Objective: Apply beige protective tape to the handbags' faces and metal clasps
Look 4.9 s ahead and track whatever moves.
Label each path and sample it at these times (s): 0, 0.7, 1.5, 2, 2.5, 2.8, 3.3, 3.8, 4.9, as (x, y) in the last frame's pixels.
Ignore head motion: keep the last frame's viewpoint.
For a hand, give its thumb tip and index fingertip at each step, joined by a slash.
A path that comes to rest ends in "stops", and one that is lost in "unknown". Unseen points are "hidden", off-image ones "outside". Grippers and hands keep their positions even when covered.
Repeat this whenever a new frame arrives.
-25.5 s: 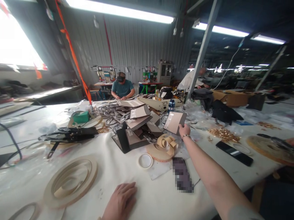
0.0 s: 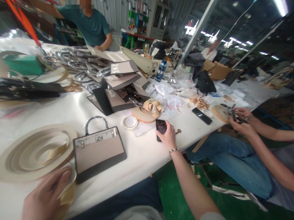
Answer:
beige protective tape strip: hidden hidden (65, 182) (52, 208) (53, 212) (57, 208) (63, 196) (64, 202) (59, 208)
right hand: (157, 130)/(165, 121) (122, 151)/(122, 144) (74, 185)/(58, 174) (45, 180)/(43, 183) (50, 180)/(48, 184) (45, 184)/(47, 187) (46, 186)/(51, 186) (75, 195)/(63, 195) (115, 133)/(115, 128)

